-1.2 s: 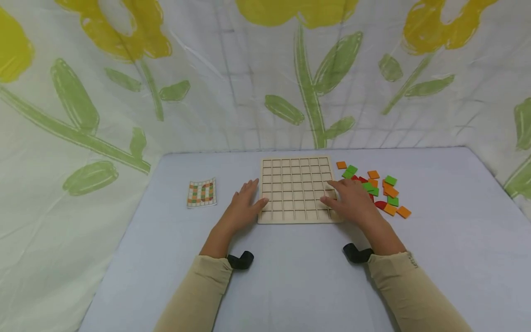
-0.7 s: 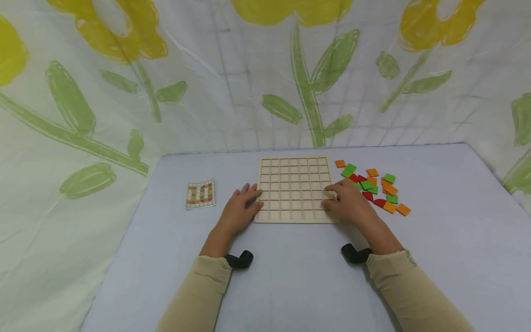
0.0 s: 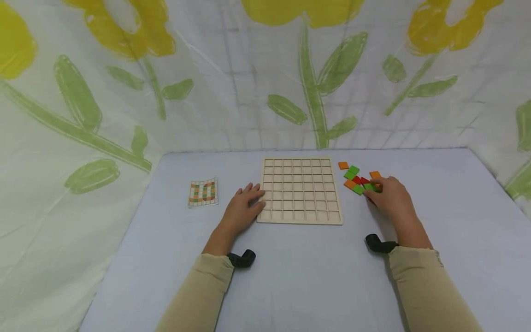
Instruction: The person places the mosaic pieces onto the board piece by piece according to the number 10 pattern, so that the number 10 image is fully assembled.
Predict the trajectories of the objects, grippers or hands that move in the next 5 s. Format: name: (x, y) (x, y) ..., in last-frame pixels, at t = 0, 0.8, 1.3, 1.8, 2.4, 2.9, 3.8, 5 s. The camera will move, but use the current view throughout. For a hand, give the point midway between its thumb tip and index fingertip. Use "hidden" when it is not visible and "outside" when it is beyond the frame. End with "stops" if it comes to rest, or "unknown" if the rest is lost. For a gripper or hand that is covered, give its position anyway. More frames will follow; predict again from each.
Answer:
green square tile: (369, 186) (370, 187) (320, 179) stops
red quarter-circle tile: (357, 180) (357, 180) (357, 180) (357, 180) (357, 180) (357, 180) (343, 169) (316, 171)
right hand: (365, 188) (366, 188) (317, 180) (314, 178) (316, 176) (348, 174) (341, 173) (329, 169)

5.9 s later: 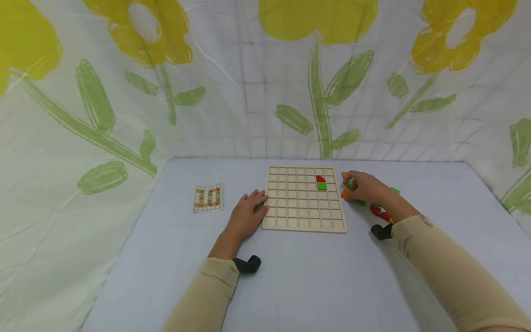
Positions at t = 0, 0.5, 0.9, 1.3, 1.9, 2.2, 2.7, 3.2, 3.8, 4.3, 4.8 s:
orange square tile: (346, 194) (333, 175) (311, 176) stops
orange square tile: (345, 175) (345, 175) (345, 175) (345, 175) (345, 175) (345, 175) (343, 175) (338, 175) (323, 193) stops
right hand: (342, 193) (328, 174) (309, 173) (307, 176) (337, 169) (350, 173) (341, 176) (332, 177) (320, 191) (320, 193) (340, 179)

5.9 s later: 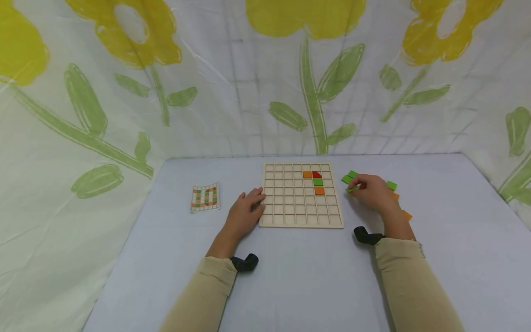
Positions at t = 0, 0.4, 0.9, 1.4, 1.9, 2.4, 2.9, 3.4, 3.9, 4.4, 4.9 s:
green square tile: (353, 189) (327, 192) (321, 196) stops
green square tile: (347, 179) (347, 179) (347, 179) (347, 179) (347, 179) (347, 179) (343, 182) (323, 180) (301, 180) (297, 182) (297, 183)
right hand: (347, 192) (321, 195) (316, 195) (317, 197) (341, 180) (341, 181) (341, 183) (320, 180) (298, 178) (293, 179) (294, 183)

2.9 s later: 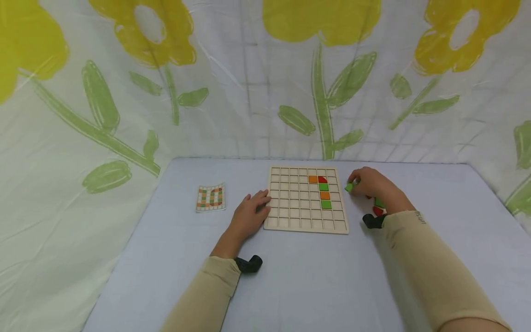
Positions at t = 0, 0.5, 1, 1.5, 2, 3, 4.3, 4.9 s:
green square tile: (349, 187) (329, 184) (307, 184) stops
red quarter-circle tile: (371, 193) (371, 193) (371, 193) (371, 193) (371, 193) (371, 193) (337, 175) (303, 178)
right hand: (347, 189) (326, 184) (304, 181) (299, 183) (299, 186) (346, 179) (333, 177) (299, 175)

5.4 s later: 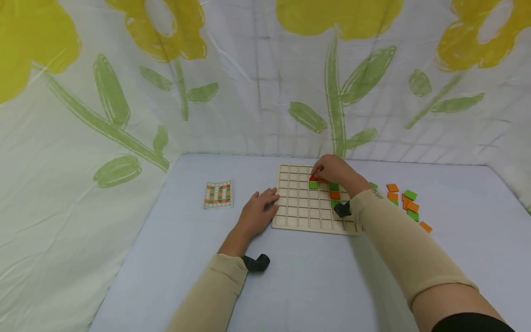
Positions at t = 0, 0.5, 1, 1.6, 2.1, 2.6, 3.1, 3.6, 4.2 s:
orange square tile: (392, 187) hidden hidden hidden (392, 186) (357, 175) (316, 189) stops
right hand: (310, 175) (346, 168) (369, 188) (384, 186) (391, 188) (354, 176) (312, 189) (311, 191) (354, 171)

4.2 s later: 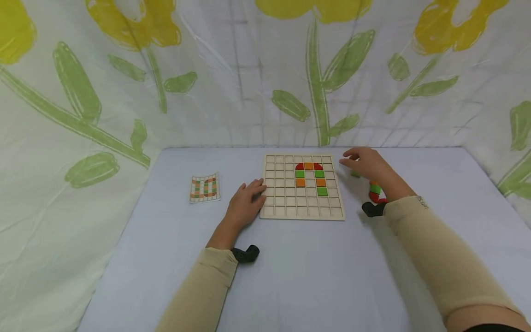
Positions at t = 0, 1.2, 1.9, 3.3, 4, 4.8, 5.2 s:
green square tile: (356, 173) (331, 173) (301, 191) stops
red quarter-circle tile: (374, 196) (374, 196) (374, 196) (374, 196) (374, 196) (358, 194) (337, 186)
right hand: (338, 159) (328, 175) (298, 188) (375, 179) (375, 191) (355, 198) (334, 190)

